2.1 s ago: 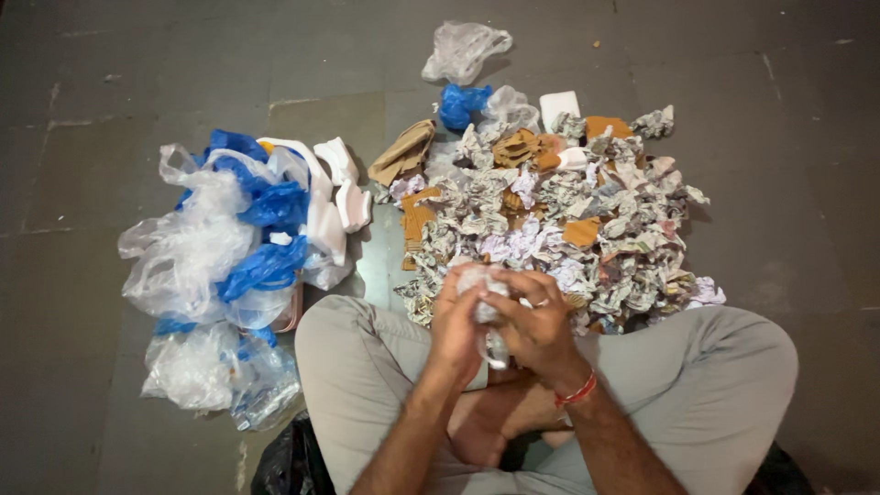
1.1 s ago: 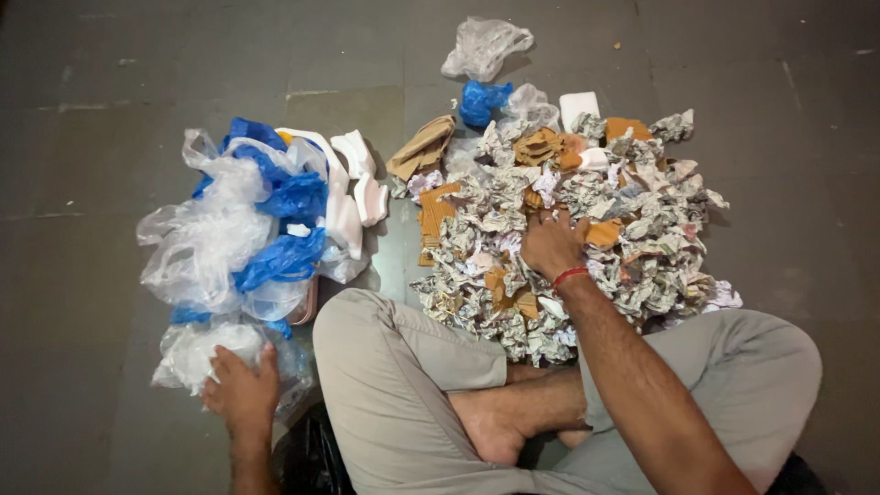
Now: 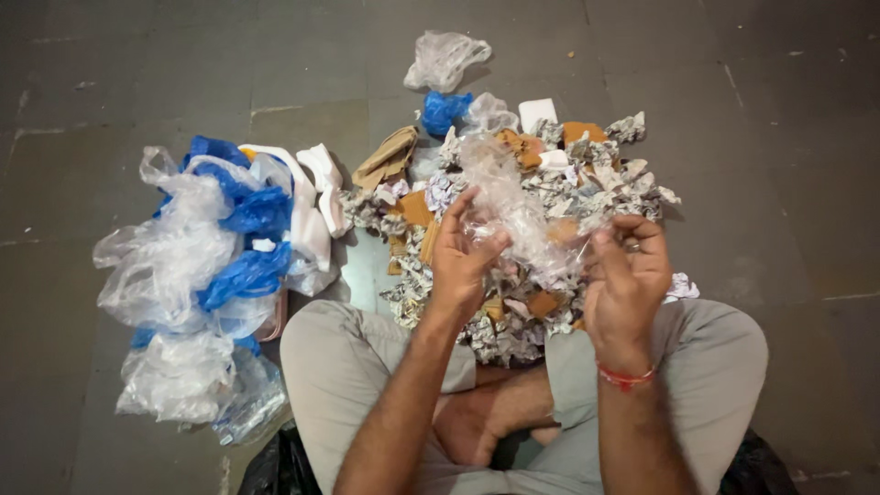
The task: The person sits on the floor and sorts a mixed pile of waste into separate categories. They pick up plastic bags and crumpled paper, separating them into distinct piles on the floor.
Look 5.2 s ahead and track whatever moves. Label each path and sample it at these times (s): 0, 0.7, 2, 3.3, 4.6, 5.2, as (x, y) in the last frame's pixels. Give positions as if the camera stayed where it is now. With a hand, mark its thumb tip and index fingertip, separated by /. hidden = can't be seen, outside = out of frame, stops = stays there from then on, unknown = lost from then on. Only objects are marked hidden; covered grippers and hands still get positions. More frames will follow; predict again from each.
clear crinkled plastic wrapper: (512, 206) (525, 253) (97, 323) stops
small pink and tan wrapper: (530, 147) (530, 147) (530, 147) (534, 138) (473, 261) (321, 242)
left hand: (503, 234)/(478, 196) (513, 270)/(503, 227) (235, 350)/(163, 357) (445, 228)/(446, 221) (471, 266)/(480, 252) (270, 213)/(194, 217)
right hand: (602, 235)/(623, 218) (538, 257)/(552, 239) (525, 274)/(523, 259) (532, 140)/(531, 137) (480, 275)/(489, 249) (518, 263)/(525, 238)

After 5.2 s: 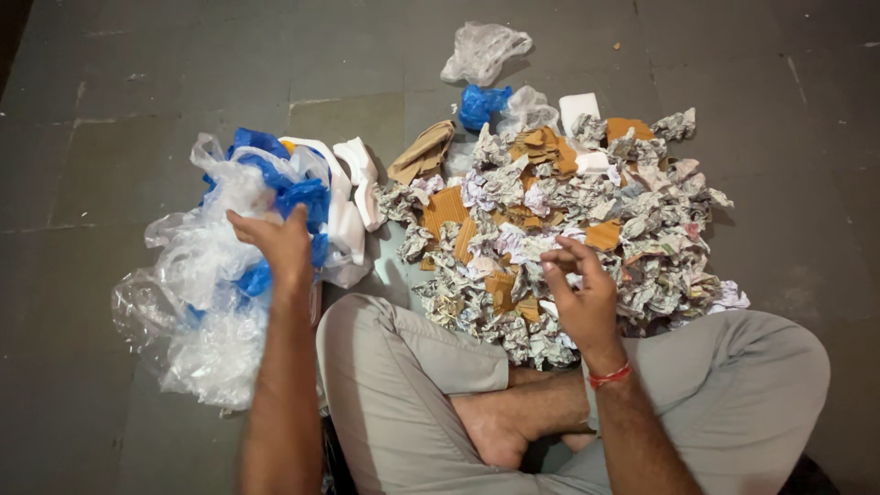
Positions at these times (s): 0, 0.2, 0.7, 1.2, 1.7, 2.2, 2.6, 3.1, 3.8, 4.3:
small pink and tan wrapper: (347, 239) (292, 231) stops
large translucent plastic bag: (484, 52) (484, 52) (484, 52) (484, 52) (488, 15) (518, 78) (553, 164) (555, 215) (534, 229) (520, 215)
crumpled blue plastic bag: (483, 106) (483, 106) (483, 106) (483, 106) (483, 106) (503, 110) (526, 229) (516, 291) (504, 313) (504, 313)
translucent white plastic bag: (461, 157) (461, 157) (461, 157) (461, 157) (461, 157) (461, 157) (461, 157) (464, 149) (458, 113) (510, 258)
translucent plastic bag with handles: (528, 111) (528, 111) (528, 111) (528, 111) (528, 111) (559, 131) (586, 147) (540, 159) (525, 114) (525, 114)
flat brown cardboard sheet: hidden hidden hidden hidden hidden hidden (584, 188) (515, 189) (505, 172) (505, 172)
left hand: (298, 207)/(225, 210) (331, 226)/(269, 228) (432, 216)/(431, 207) (436, 198)/(438, 197) (460, 199)/(460, 198) (453, 196)/(456, 200) (469, 212)/(465, 200) (470, 166)/(458, 155) (446, 126)/(445, 124) (500, 261)/(500, 244)
right hand: (549, 265)/(557, 239) (541, 266)/(549, 242) (542, 254)/(543, 241) (501, 130)/(518, 100) (451, 90)/(459, 33) (510, 116)/(511, 99) (530, 230)/(536, 206) (525, 272)/(538, 250) (532, 272)/(542, 246) (525, 295)/(546, 252)

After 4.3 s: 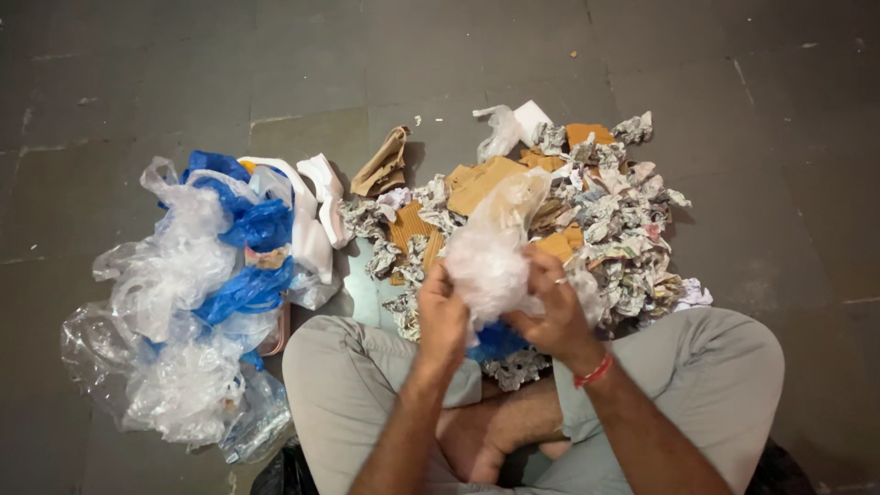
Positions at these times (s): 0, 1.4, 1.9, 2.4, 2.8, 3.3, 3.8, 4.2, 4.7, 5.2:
large translucent plastic bag: (512, 206) (512, 206) (512, 206) (512, 206) (494, 234) (513, 214) (471, 268) (500, 277) (466, 305) (117, 352)
translucent white plastic bag: (485, 272) (154, 380) (151, 322) (147, 354) (148, 343) (116, 350) (60, 362) stops
left hand: (475, 275)/(475, 258) (182, 376)/(156, 375) (225, 352)/(191, 344) (179, 360)/(125, 363) (134, 351)/(105, 348) (101, 343)/(80, 347) (442, 304)/(413, 240) (454, 263)/(460, 250) (475, 313)/(480, 289) (162, 356)/(111, 361)
right hand: (501, 309)/(519, 265) (492, 309)/(491, 294) (488, 312)/(482, 304) (513, 278)/(511, 274) (488, 294)/(496, 259) (541, 263)/(561, 228) (495, 320)/(489, 305) (512, 299)/(568, 261) (488, 320)/(477, 287) (495, 304)/(489, 274)

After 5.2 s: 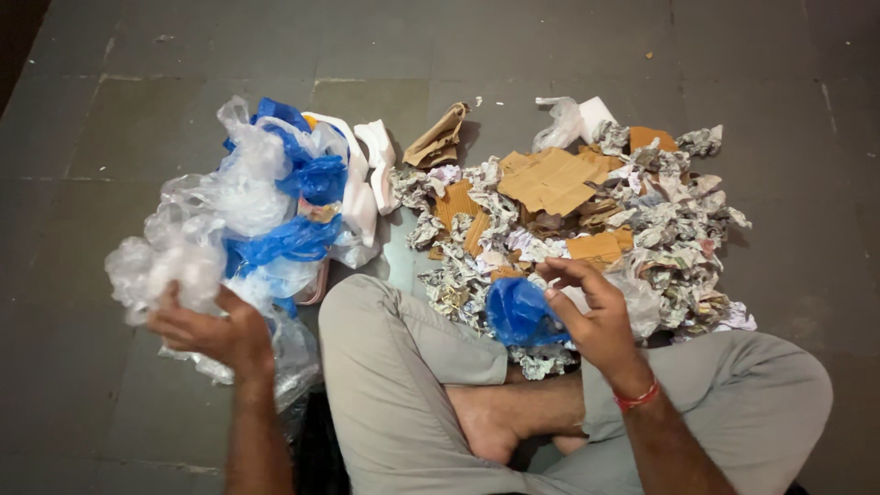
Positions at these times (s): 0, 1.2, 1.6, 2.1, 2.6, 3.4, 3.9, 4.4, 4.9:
large translucent plastic bag: (186, 275) (215, 273) stops
crumpled blue plastic bag: (524, 312) (528, 288) (588, 250) (641, 253) (599, 261) (208, 296) (215, 289) (210, 300) (210, 300)
thin translucent plastic bag: (635, 302) (635, 302) (635, 302) (635, 302) (635, 302) (587, 295) (588, 288) (560, 254) (520, 254)
left hand: (217, 288)/(173, 284) (493, 288)/(471, 251) (581, 265)/(575, 223) (613, 281)/(602, 223) (584, 267)/(584, 248) (234, 301)/(201, 295) (250, 293)/(200, 285) (451, 287)/(439, 250) (488, 265)/(476, 242)
right hand: (547, 292)/(546, 261) (560, 284)/(547, 271) (603, 287)/(608, 252) (634, 271)/(662, 251) (591, 284)/(614, 252) (572, 325)/(563, 283) (604, 280)/(595, 258) (595, 274)/(602, 253) (560, 297)/(557, 280)

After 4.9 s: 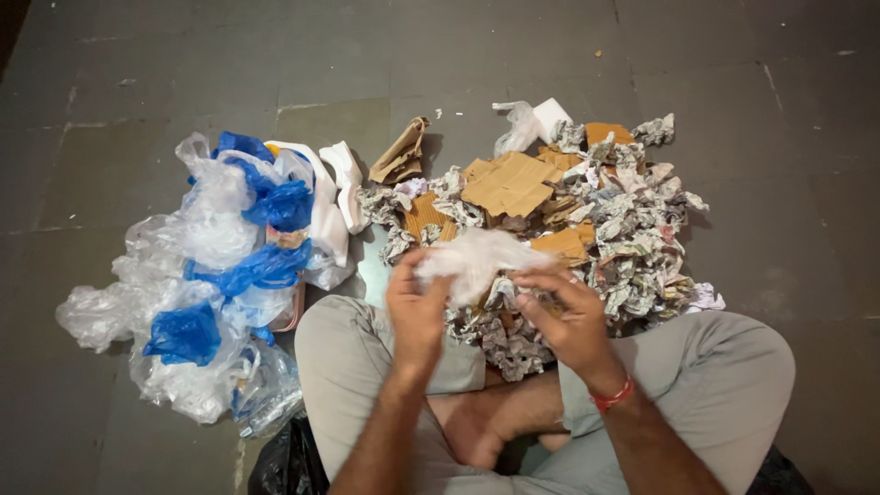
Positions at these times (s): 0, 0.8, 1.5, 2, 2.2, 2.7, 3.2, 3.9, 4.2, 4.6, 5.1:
crumpled blue plastic bag: (183, 334) (183, 334) (183, 334) (194, 352) (198, 358) (273, 378) stops
translucent white plastic bag: (95, 315) (95, 315) (87, 318) (160, 292) (162, 286) hidden hidden hidden hidden hidden hidden
thin translucent plastic bag: (478, 261) (224, 250) (234, 267) (229, 265) (217, 260) (205, 255) stops
translucent plastic bag with handles: (517, 128) (517, 128) (517, 128) (517, 128) (517, 128) (517, 128) (518, 119) (526, 153) (506, 280) (508, 292) (200, 321)
left hand: (450, 275)/(437, 253) (264, 267)/(237, 271) (128, 289)/(76, 310) (169, 274)/(185, 271) (160, 277)/(177, 277) (102, 287)/(139, 304) (79, 314)/(118, 301) (469, 259)/(423, 209) (525, 272)/(517, 236) (488, 281)/(498, 254) (216, 320)/(188, 310)
right hand: (523, 298)/(518, 283) (520, 287)/(513, 279) (572, 249)/(569, 245) (559, 249)/(555, 243) (556, 253)/(552, 247) (565, 249)/(562, 240) (514, 136)/(529, 123) (551, 190)/(555, 181) (561, 279)/(556, 230) (530, 286)/(520, 268) (698, 219)/(729, 205)

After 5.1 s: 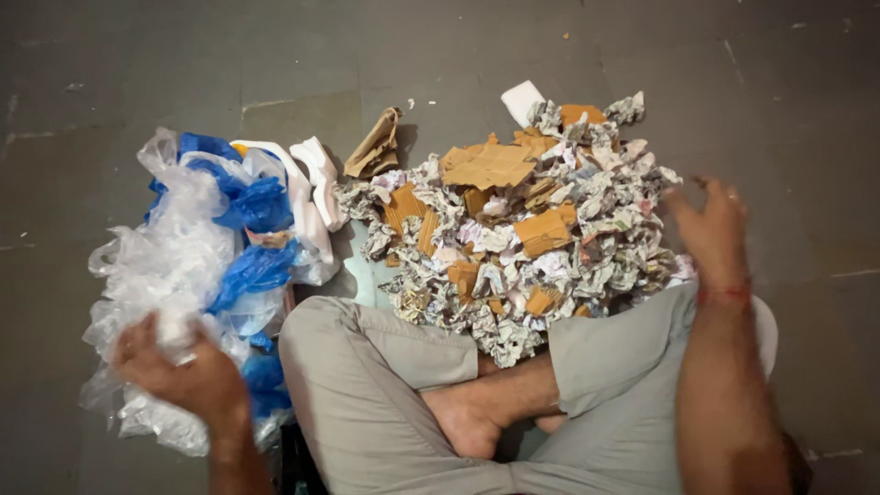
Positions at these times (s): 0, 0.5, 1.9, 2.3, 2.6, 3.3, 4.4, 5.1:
translucent plastic bag with handles: (176, 330) (175, 375) (182, 378) stops
heap of crumpled paper and cardboard scraps: (523, 231) (518, 232) (499, 211) (490, 205) (497, 206) (496, 209) (498, 214) (485, 211)
crumpled newspaper ball: (626, 109) (626, 109) (626, 109) (626, 109) (626, 109) (626, 109) (639, 90) (581, 97)
left hand: (194, 328)/(162, 319) (201, 345)/(143, 358) (390, 207)/(397, 204) (388, 207)/(403, 208) (393, 204)/(407, 203) (421, 211)/(378, 192) (380, 186)/(356, 186) (383, 190)/(360, 188)
right hand: (670, 194)/(698, 179) (628, 203)/(627, 236) (535, 206)/(534, 199) (446, 253)/(473, 240) (443, 246)/(452, 236) (625, 130)/(653, 129) (638, 95)/(664, 94) (571, 105)/(573, 92)

